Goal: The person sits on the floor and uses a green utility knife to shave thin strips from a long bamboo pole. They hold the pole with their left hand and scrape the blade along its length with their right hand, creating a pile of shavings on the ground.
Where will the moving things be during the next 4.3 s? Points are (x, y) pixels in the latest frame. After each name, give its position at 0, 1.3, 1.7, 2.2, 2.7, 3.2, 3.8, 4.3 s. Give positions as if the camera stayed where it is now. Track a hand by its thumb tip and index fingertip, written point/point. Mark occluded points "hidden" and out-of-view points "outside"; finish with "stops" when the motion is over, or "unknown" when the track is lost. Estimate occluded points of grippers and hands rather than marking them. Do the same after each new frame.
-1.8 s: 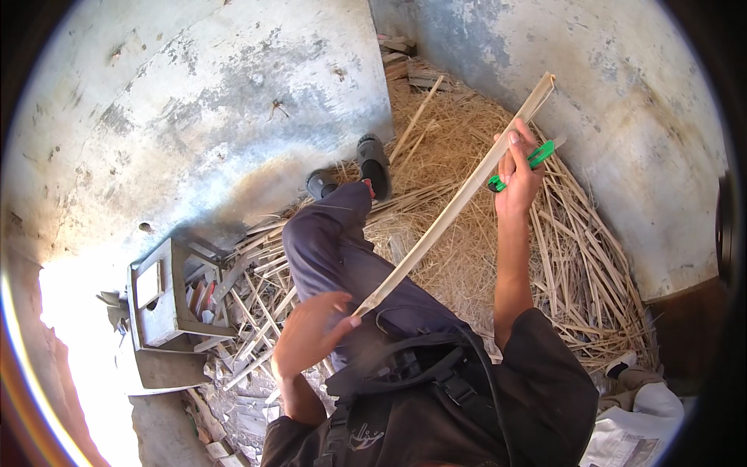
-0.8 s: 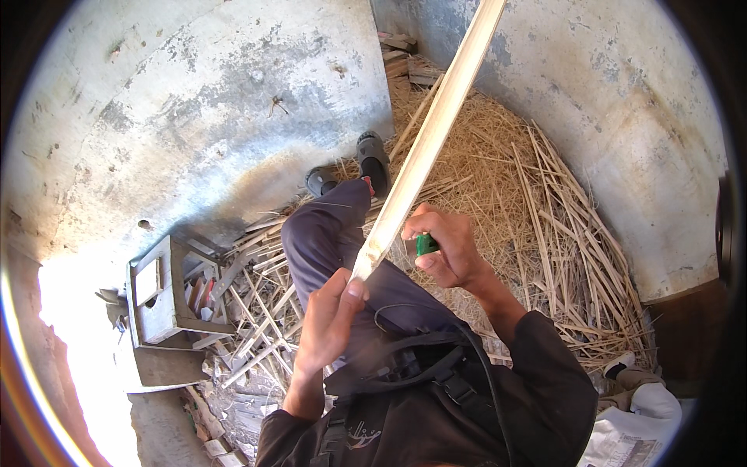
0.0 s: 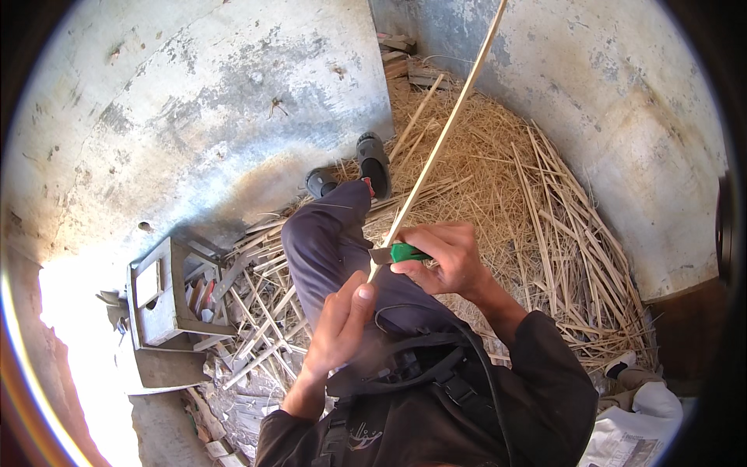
long flat bamboo strip: (434, 152) (426, 164) (421, 167) (421, 193) (400, 167) (412, 172) (420, 181) (409, 179)
green utility knife: (404, 252) (437, 216) (450, 193) (496, 123) (453, 160) (457, 162) (468, 144) (466, 115)
left hand: (366, 283)/(368, 305) (364, 288)/(356, 302) (357, 301)/(349, 313) (353, 315)/(347, 326) (348, 299)/(344, 314) (354, 303)/(348, 318) stops
right hand: (389, 269)/(394, 237) (420, 226)/(426, 201) (436, 195)/(439, 178) (483, 111)/(474, 113) (441, 165)/(441, 158) (440, 170)/(441, 158) (451, 153)/(452, 142) (452, 122)/(451, 110)

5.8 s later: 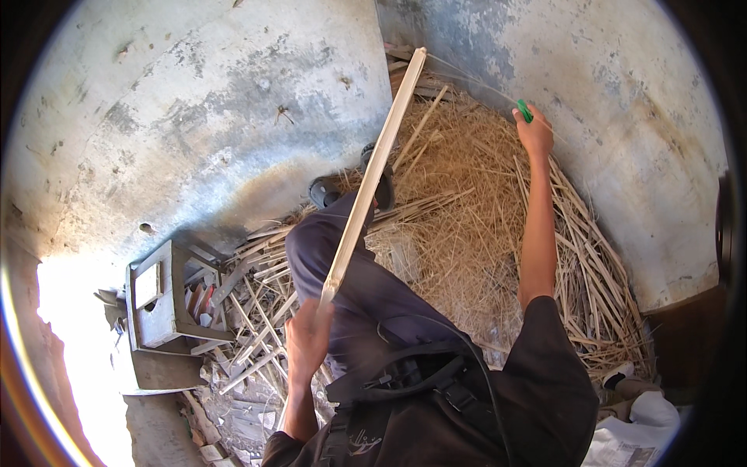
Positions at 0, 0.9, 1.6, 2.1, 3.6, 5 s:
long flat bamboo strip: (369, 187) (417, 156) (409, 156) (408, 156) (405, 156) (416, 172)
green utility knife: (524, 111) (438, 202) (413, 243) (405, 251) (410, 249) (432, 225)
left hand: (328, 307)/(326, 310) (363, 275)/(369, 279) (357, 270)/(363, 277) (358, 272)/(359, 274) (356, 279)/(360, 289) (355, 299)/(358, 307)
right hand: (515, 109)/(528, 109) (403, 210)/(398, 196) (399, 254)/(404, 233) (390, 264)/(401, 241) (395, 260)/(410, 236) (416, 233)/(422, 215)

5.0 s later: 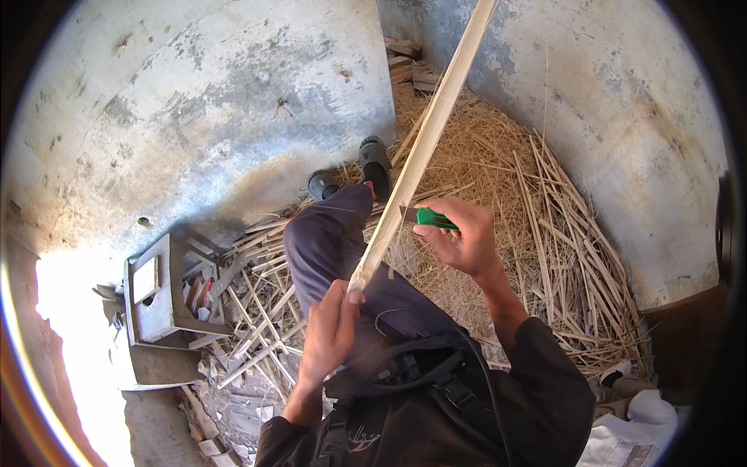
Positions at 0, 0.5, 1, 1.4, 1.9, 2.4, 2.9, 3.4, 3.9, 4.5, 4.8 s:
long flat bamboo strip: (416, 163) (415, 164) (412, 165) (421, 179) (390, 159) (408, 150) (404, 150) (406, 149) (409, 149) (406, 151) (402, 161)
green utility knife: (432, 217) (435, 209) (447, 186) (490, 144) (448, 190) (407, 250) (395, 256) (395, 257) (396, 255) (396, 253) (491, 155)
left hand: (353, 291)/(357, 300) (354, 292)/(357, 303) (353, 294)/(355, 307) (355, 307)/(358, 321) (354, 282)/(348, 298) (358, 272)/(362, 291) (361, 270)/(358, 280) (363, 271)/(354, 276) (363, 273)/(356, 277) (364, 274)/(360, 277) (362, 287)/(352, 294)
right hand: (416, 225)/(422, 207) (421, 216)/(426, 200) (432, 191)/(436, 175) (485, 147)/(475, 145) (440, 201)/(444, 195) (395, 264)/(401, 241) (381, 272)/(394, 247) (381, 272)/(393, 247) (383, 269)/(398, 246) (382, 265)/(401, 240) (481, 152)/(476, 150)

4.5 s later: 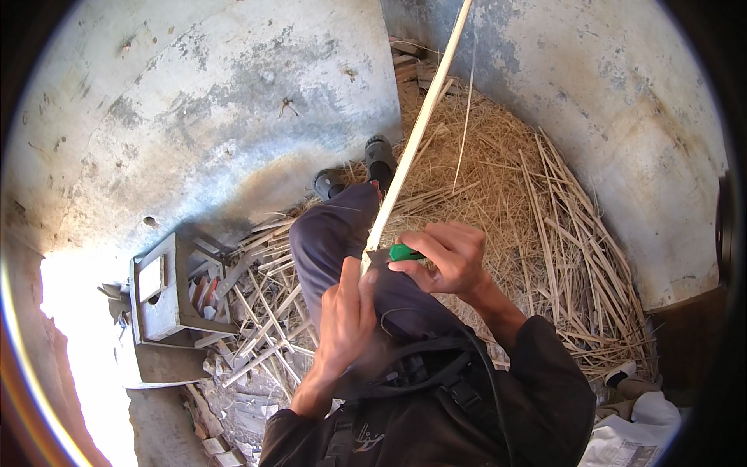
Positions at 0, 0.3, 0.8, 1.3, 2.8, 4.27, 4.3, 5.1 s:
long flat bamboo strip: (411, 149) (407, 159) (418, 155) (424, 161) (432, 168) (434, 176) (432, 175) (431, 202)
green utility knife: (402, 252) (496, 153) (400, 260) (402, 262) (455, 208) (472, 182) (472, 182) (511, 102)
left hand: (369, 273)/(365, 275) (367, 286)/(358, 293) (377, 276)/(369, 276) (377, 280)/(370, 289) (376, 296)/(366, 307) (372, 301)/(375, 302) (371, 301)/(374, 302) (373, 312)/(375, 315)
right hand: (388, 264)/(406, 239) (486, 151)/(481, 149) (385, 278)/(397, 252) (388, 277)/(402, 251) (436, 212)/(449, 200) (453, 186)/(462, 171) (452, 186)/(461, 170) (494, 89)/(488, 94)

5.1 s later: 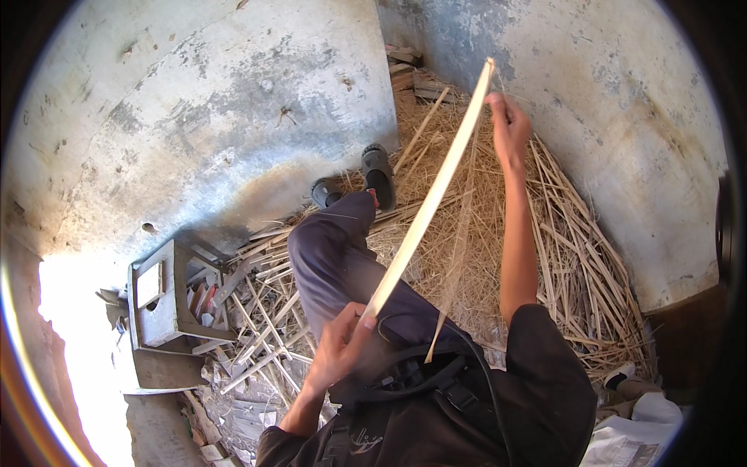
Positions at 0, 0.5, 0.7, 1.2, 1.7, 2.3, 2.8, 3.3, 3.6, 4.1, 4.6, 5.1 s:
long flat bamboo strip: (427, 210) (390, 187) (402, 191) (402, 186) (379, 191) (379, 197) (347, 186) (392, 168) (404, 163) (411, 163) stops
green utility knife: (505, 111) (484, 144) (466, 135) (482, 120) (519, 123) (512, 132) (473, 153) (426, 208) (397, 251) (387, 268) stops
left hand: (371, 318)/(372, 321) (356, 300)/(353, 301) (360, 295)/(355, 294) (353, 289)/(347, 288) (322, 287)/(321, 288) (332, 291)/(328, 286) (328, 284)/(320, 275) (360, 282)/(352, 266) (374, 277)/(359, 252) (390, 291)/(348, 254) (398, 287)/(358, 259) (393, 285)/(358, 264)
right hand: (489, 99)/(483, 103) (479, 118)/(459, 130) (455, 120)/(440, 123) (466, 110)/(455, 111) (512, 106)/(499, 105) (493, 126)/(490, 124) (459, 156)/(468, 143) (414, 218)/(422, 203) (386, 263)/(394, 245) (378, 280)/(385, 260) (381, 280)/(389, 260) (383, 276)/(392, 258)

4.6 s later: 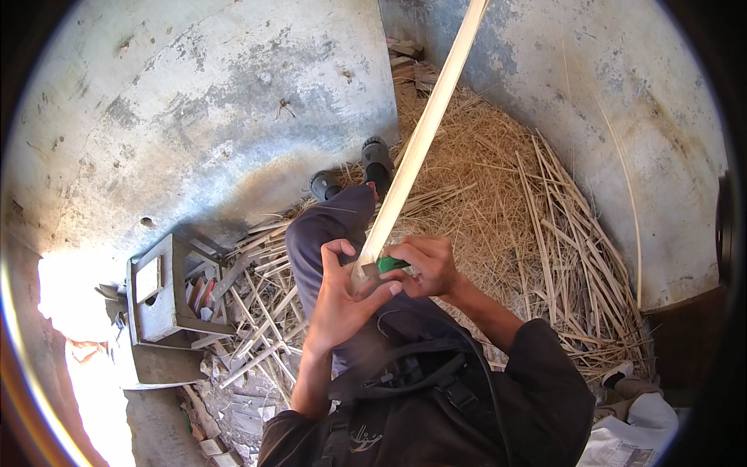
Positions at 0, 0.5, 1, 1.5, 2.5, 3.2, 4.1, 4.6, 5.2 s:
long flat bamboo strip: (414, 154) (415, 153) (418, 155) (423, 158) (421, 163) (421, 175) (417, 187) (413, 209) (419, 208)
green utility knife: (389, 265) (389, 263) (391, 263) (395, 265) (407, 248) (434, 218) (459, 179) (482, 146) (486, 149)
left hand: (397, 283)/(356, 254) (392, 280)/(356, 258) (393, 283)/(359, 263) (396, 289)/(361, 268) (393, 299)/(358, 278) (382, 304)/(357, 292) (367, 306)/(354, 304) (364, 316)/(355, 314) (364, 312)/(356, 322)
right hand: (380, 275)/(388, 255) (381, 271)/(391, 253) (383, 270)/(393, 252) (386, 272)/(396, 254) (396, 255)/(407, 240) (418, 224)/(427, 211) (447, 181)/(451, 171) (472, 143)/(470, 142) (479, 147)/(472, 150)

